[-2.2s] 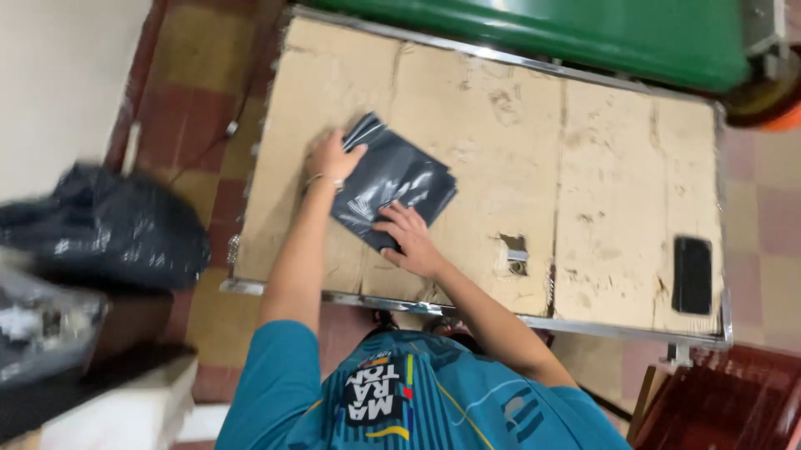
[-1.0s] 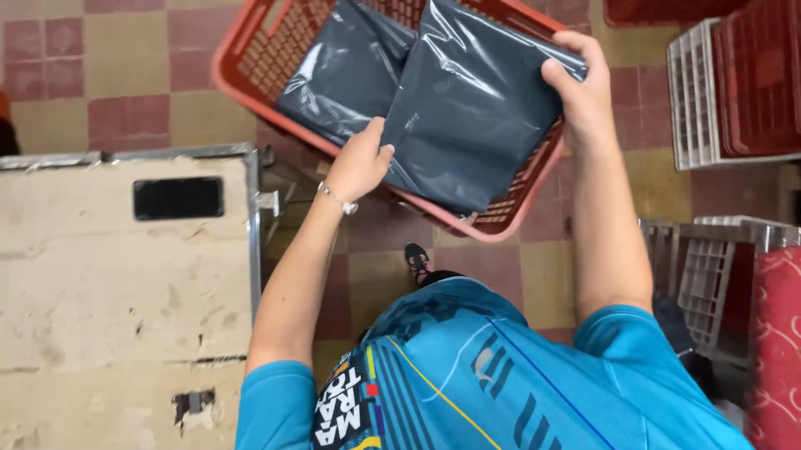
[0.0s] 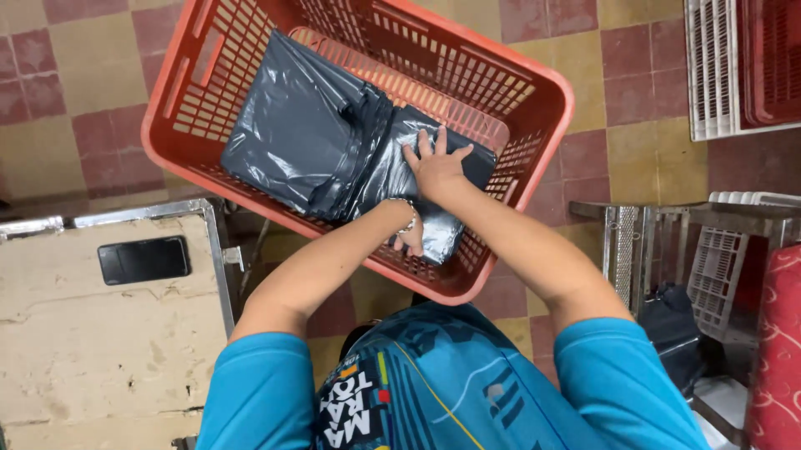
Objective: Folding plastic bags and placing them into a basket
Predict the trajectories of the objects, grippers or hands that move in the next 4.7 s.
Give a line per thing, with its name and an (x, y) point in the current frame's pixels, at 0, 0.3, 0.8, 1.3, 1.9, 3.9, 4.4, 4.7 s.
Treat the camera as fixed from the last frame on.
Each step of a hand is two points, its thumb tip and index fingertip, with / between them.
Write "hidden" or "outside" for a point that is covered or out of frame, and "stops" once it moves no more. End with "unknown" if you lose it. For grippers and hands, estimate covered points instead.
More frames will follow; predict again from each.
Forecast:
left hand: (420, 257)/(410, 255) (434, 250)/(413, 248) (439, 236)/(414, 246) (335, 326)/(339, 324) outside outside outside outside
right hand: (429, 191)/(408, 150) (437, 206)/(408, 145) (433, 208)/(408, 142) (407, 198)/(392, 153) (208, 444)/(200, 435) outside outside outside/(176, 445)

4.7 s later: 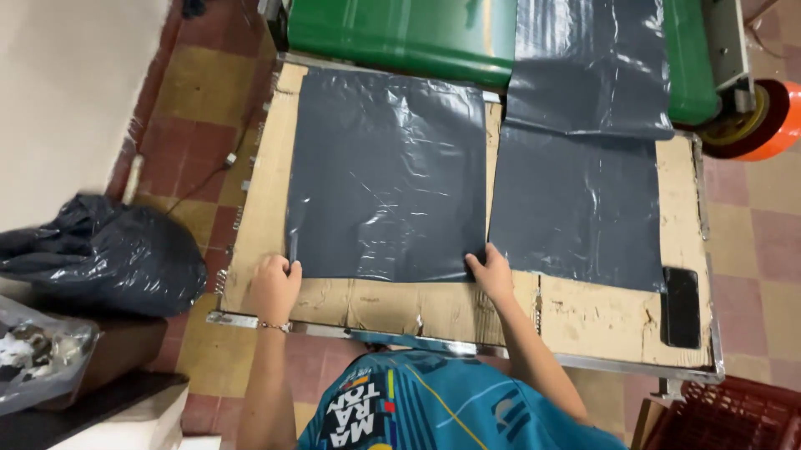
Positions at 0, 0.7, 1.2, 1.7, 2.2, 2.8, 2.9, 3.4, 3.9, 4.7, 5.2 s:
black plastic bag: (388, 177) (386, 187) (394, 223) (391, 239) (389, 248) (427, 250) (426, 250) (383, 226) stops
black plastic bag: (582, 138) (582, 138) (582, 138) (582, 138) (582, 138) (582, 138) (582, 138) (599, 206) (608, 181) (722, 347) (537, 224)
left hand: (297, 265)/(287, 273) (432, 229)/(427, 204) (289, 157)/(310, 162) (316, 217)/(293, 195) (349, 327)/(339, 326) (376, 232)/(363, 225) (378, 232)/(362, 224) (368, 211)/(360, 191) (521, 236)/(531, 221) (646, 381)/(634, 383) (490, 163)/(471, 158)
right hand: (466, 256)/(476, 254) (453, 123)/(470, 93) (469, 216)/(465, 211) (463, 289)/(455, 274) (358, 330)/(356, 299) (457, 284)/(444, 283) (457, 284)/(445, 283) (541, 281)/(564, 254) (567, 249)/(577, 256) outside (622, 177)/(628, 174)

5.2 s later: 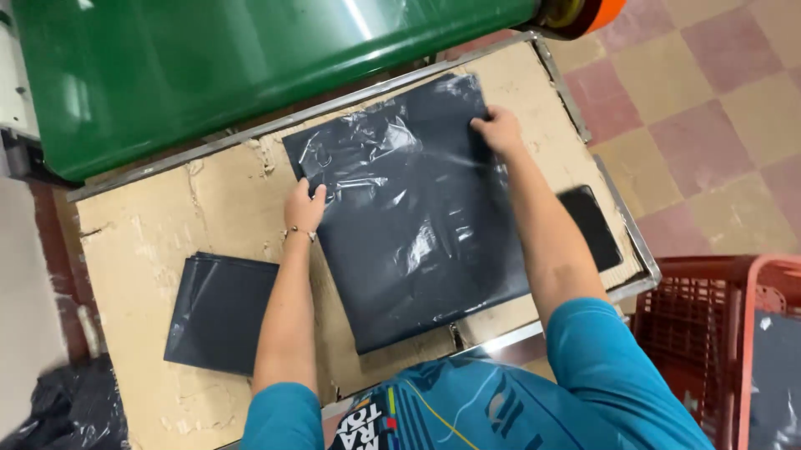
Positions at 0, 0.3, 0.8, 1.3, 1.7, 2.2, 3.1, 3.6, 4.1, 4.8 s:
black plastic bag: (413, 212) (403, 220) (400, 211) (392, 205) (411, 198) (432, 262) (465, 275) (497, 253) (498, 283) (258, 303)
left hand: (327, 185)/(312, 187) (313, 184)/(296, 177) (368, 213)/(360, 201) (392, 222)/(394, 219) (336, 214)/(376, 211) (347, 241)/(341, 241) (458, 261)/(452, 285) (450, 238)/(435, 232) (408, 316)/(398, 301) (196, 302)/(186, 304)
right hand: (469, 122)/(475, 115) (454, 115)/(469, 109) (434, 119)/(465, 102) (435, 117)/(468, 96) (475, 128)/(479, 113) (521, 262)/(517, 263) (477, 339)/(467, 328) (528, 300)/(520, 301) (476, 289)/(486, 295) (294, 324)/(298, 313)

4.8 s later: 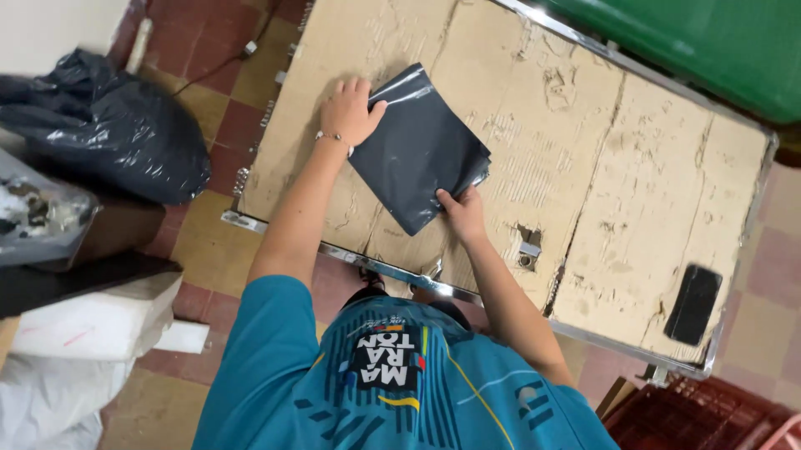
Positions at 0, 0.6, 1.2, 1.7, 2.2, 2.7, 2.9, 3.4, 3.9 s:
black plastic bag: (417, 148) (532, 221) outside outside outside outside outside outside hidden
left hand: (383, 102)/(368, 97) (504, 209)/(535, 192) outside outside outside outside outside outside (486, 343)/(484, 336)
right hand: (440, 189)/(445, 182) (541, 249)/(614, 208) outside outside outside outside outside outside (578, 302)/(590, 289)

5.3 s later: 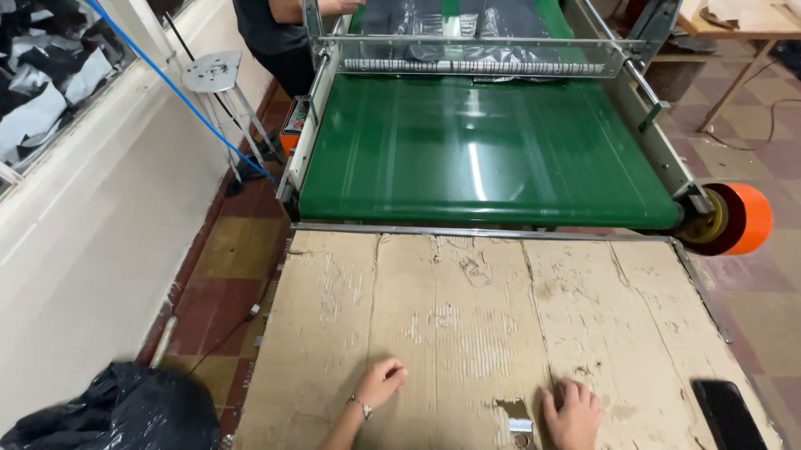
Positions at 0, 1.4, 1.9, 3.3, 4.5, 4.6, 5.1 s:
black plastic bag: (400, 27) (401, 182) (401, 276) (358, 323) (311, 439) outside (384, 355)
black plastic bag: (503, 31) (558, 200) (567, 261) stops
left hand: (405, 369)/(402, 376) (372, 266)/(365, 279) (384, 433)/(380, 437) (381, 415)/(380, 417) outside outside (246, 338)/(256, 319)
right hand: (543, 390)/(558, 379) (545, 320)/(539, 326) (440, 387)/(441, 373) (453, 378)/(455, 387) outside outside (520, 316)/(520, 320)

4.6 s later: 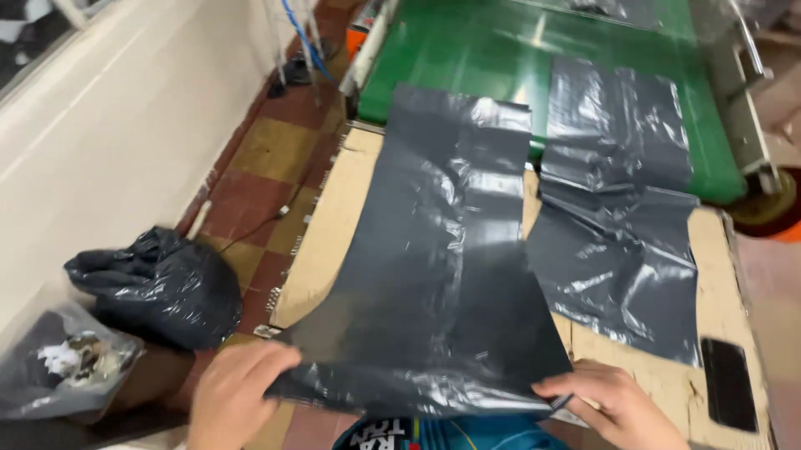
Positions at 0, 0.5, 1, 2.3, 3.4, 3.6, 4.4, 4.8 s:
black plastic bag: (432, 256) (450, 223) (446, 212) (453, 227) (436, 280) (452, 288) (404, 279) (404, 279)
black plastic bag: (616, 206) (616, 206) (616, 206) (616, 206) (616, 206) (616, 206) (609, 225) (639, 208)
left hand: (275, 386)/(298, 358) (325, 191)/(336, 177) (377, 203)/(365, 205) (349, 179)/(385, 189) (412, 327)/(406, 328) (392, 271)/(396, 274) (539, 288)/(539, 260) (572, 315)/(565, 286)
right hand: (561, 393)/(535, 386) (577, 230)/(574, 236) (513, 179)/(517, 182) (522, 245)/(525, 239) (412, 350)/(411, 332) (452, 336)/(445, 345) (667, 281)/(691, 283) (689, 253)/(687, 255)

